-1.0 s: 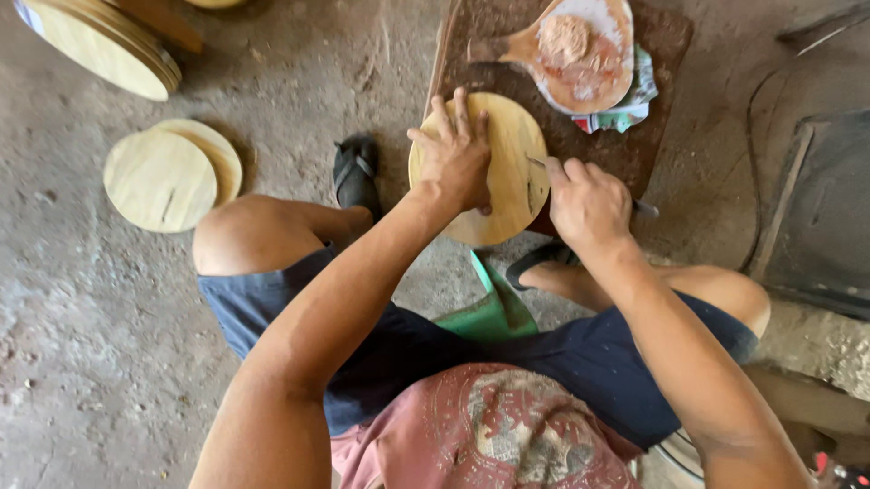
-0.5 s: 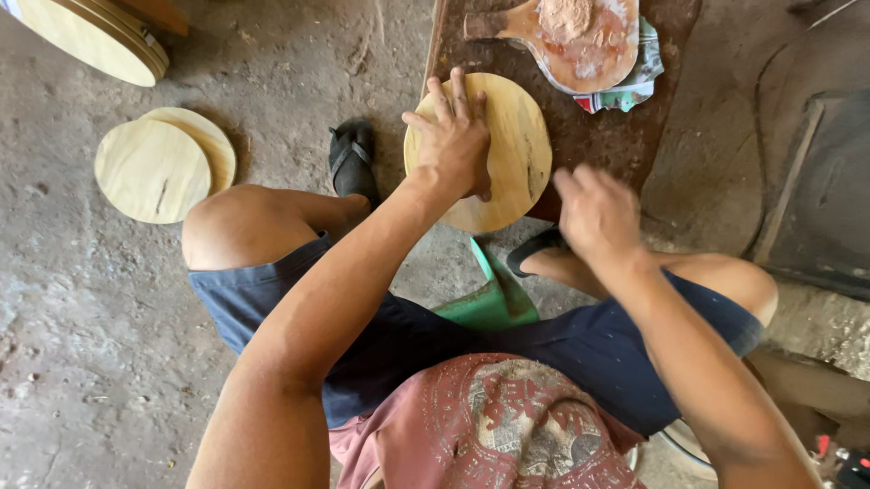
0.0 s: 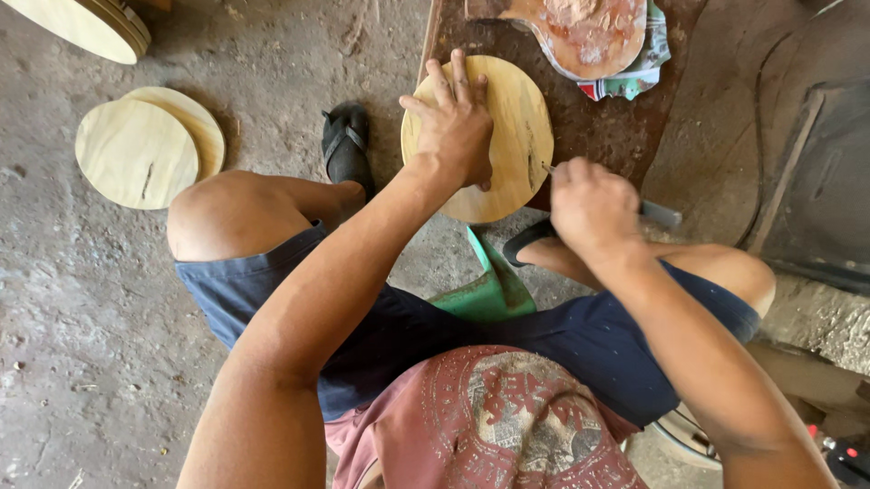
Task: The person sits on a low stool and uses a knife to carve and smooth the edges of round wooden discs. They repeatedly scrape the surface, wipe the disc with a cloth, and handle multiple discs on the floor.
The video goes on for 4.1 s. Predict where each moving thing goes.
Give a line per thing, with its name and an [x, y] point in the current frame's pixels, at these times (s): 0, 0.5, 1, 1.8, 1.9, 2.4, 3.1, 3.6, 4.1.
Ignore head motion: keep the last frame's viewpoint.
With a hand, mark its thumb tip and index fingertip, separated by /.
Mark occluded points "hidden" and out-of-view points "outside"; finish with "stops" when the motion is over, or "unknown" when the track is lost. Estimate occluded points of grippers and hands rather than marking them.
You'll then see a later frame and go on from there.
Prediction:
thin metal knife: [612, 194] [601, 154] [616, 183] [578, 181] [598, 173] [585, 163] [619, 161] [616, 143] [604, 151]
right hand: [568, 187]/[569, 178] [551, 146]/[551, 145] [569, 176]/[563, 174] [563, 178]/[552, 165] [573, 164]/[564, 156] [565, 163]/[561, 157] [567, 151]/[559, 148] [565, 134]/[556, 132] [558, 141]/[556, 141]

